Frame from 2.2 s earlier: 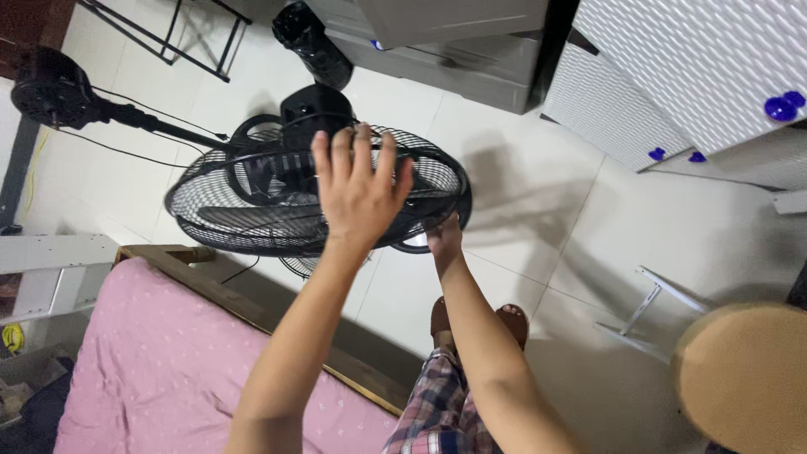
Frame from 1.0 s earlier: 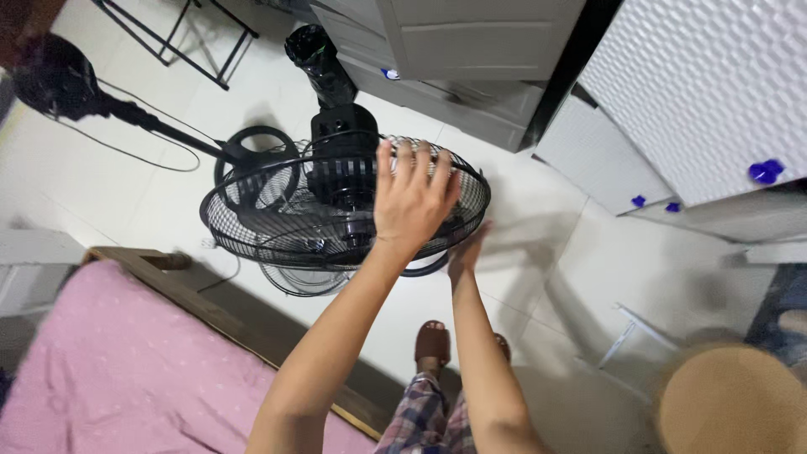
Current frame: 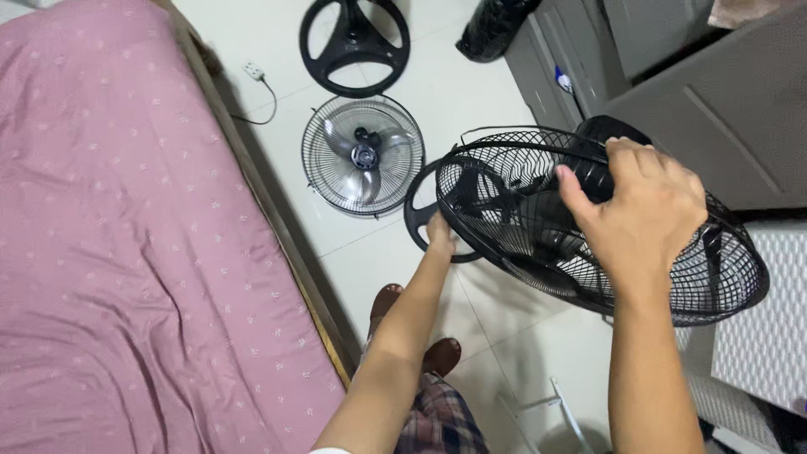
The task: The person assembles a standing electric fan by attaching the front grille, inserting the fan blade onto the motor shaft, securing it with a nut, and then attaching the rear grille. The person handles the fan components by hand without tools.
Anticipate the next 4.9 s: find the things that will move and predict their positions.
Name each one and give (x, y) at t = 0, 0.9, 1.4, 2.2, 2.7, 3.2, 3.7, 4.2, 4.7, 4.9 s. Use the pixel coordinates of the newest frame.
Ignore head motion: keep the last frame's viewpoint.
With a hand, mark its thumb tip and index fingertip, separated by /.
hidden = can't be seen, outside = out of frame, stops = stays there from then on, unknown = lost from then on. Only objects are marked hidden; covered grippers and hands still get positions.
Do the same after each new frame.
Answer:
black standing fan with grille: (586, 224) (583, 208) (586, 209) (588, 223) (591, 221) (590, 218) (597, 223) (570, 191) (587, 176) (595, 176)
left hand: (436, 200)/(449, 200) (443, 191)/(451, 185) (445, 208)/(452, 194) (439, 200)/(449, 188) (440, 203)/(461, 196) (439, 207)/(455, 196) (441, 203)/(461, 193) (450, 218)/(470, 201) (471, 212)/(487, 199) (473, 208)/(485, 196)
right hand: (568, 172)/(613, 151) (587, 152)/(628, 130) (564, 138)/(611, 124) (579, 130)/(602, 139) (576, 130)/(604, 145) (579, 129)/(606, 142) (582, 124)/(609, 136) (420, 216)/(410, 179) (435, 210)/(435, 199) (438, 208)/(438, 197)

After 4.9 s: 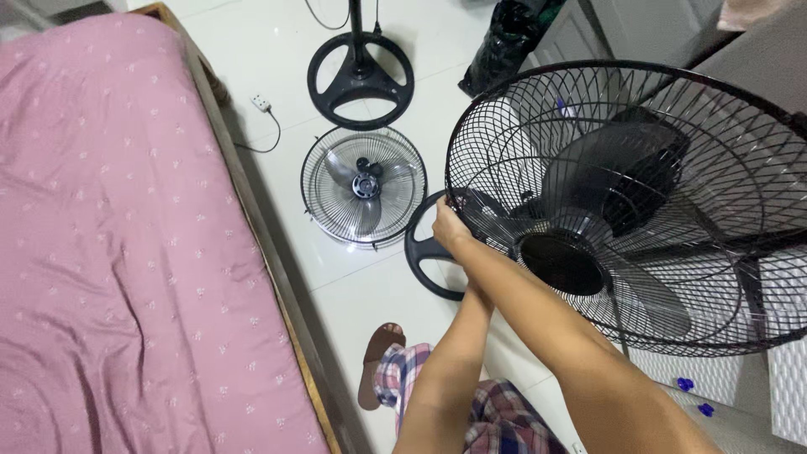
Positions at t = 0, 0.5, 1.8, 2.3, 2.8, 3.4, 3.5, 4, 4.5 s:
black standing fan with grille: (608, 208) (624, 207) (621, 211) (626, 214) (625, 220) (607, 220) (595, 224) (547, 246) (546, 283)
left hand: (483, 239)/(495, 229) (488, 237)/(492, 223) (495, 234)/(506, 235) (497, 223)/(508, 220) (495, 222)/(508, 218) (468, 222)/(482, 207) (460, 207)/(476, 196) (486, 141)/(500, 141) (500, 192)/(524, 196)
right hand: (448, 239)/(448, 229) (458, 227)/(463, 220) (464, 213)/(466, 200) (462, 199)/(465, 189) (462, 206)/(464, 197) (458, 230)/(462, 196) (476, 263)/(479, 225) (787, 418)/(765, 380) outside

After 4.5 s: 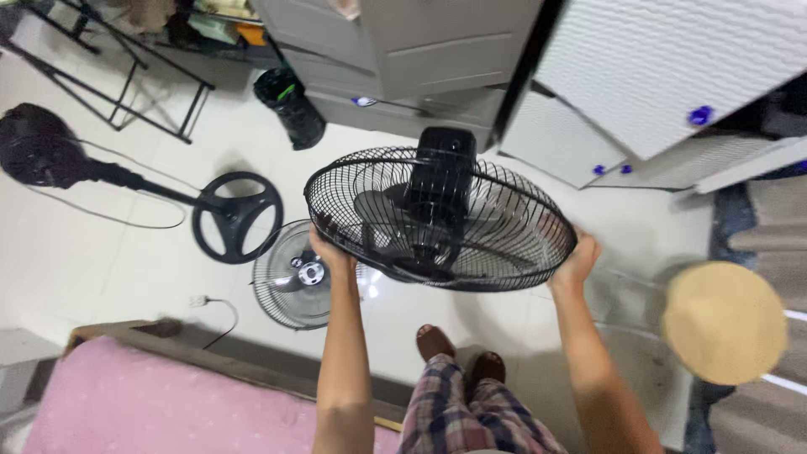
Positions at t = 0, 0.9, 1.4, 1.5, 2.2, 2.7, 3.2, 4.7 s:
black standing fan with grille: (439, 214) (509, 265) (533, 278) (530, 274) (548, 270) stops
round wire rear grille: (306, 274) (306, 274) (306, 274) (306, 274) (306, 274) (306, 274) (306, 274) (335, 236)
left hand: (311, 226)/(327, 211) (420, 241)/(429, 225) (529, 256)/(532, 238) (526, 250)/(530, 233) (459, 272)/(444, 241) (235, 328)/(245, 305) (162, 308)/(179, 291) (287, 270)/(280, 269)
right hand: (581, 234)/(558, 222) (640, 267)/(636, 252) (682, 290)/(667, 271) (698, 336)/(680, 317) (786, 318)/(719, 275) (319, 248)/(313, 238) (225, 239)/(226, 245) (384, 209)/(380, 208)

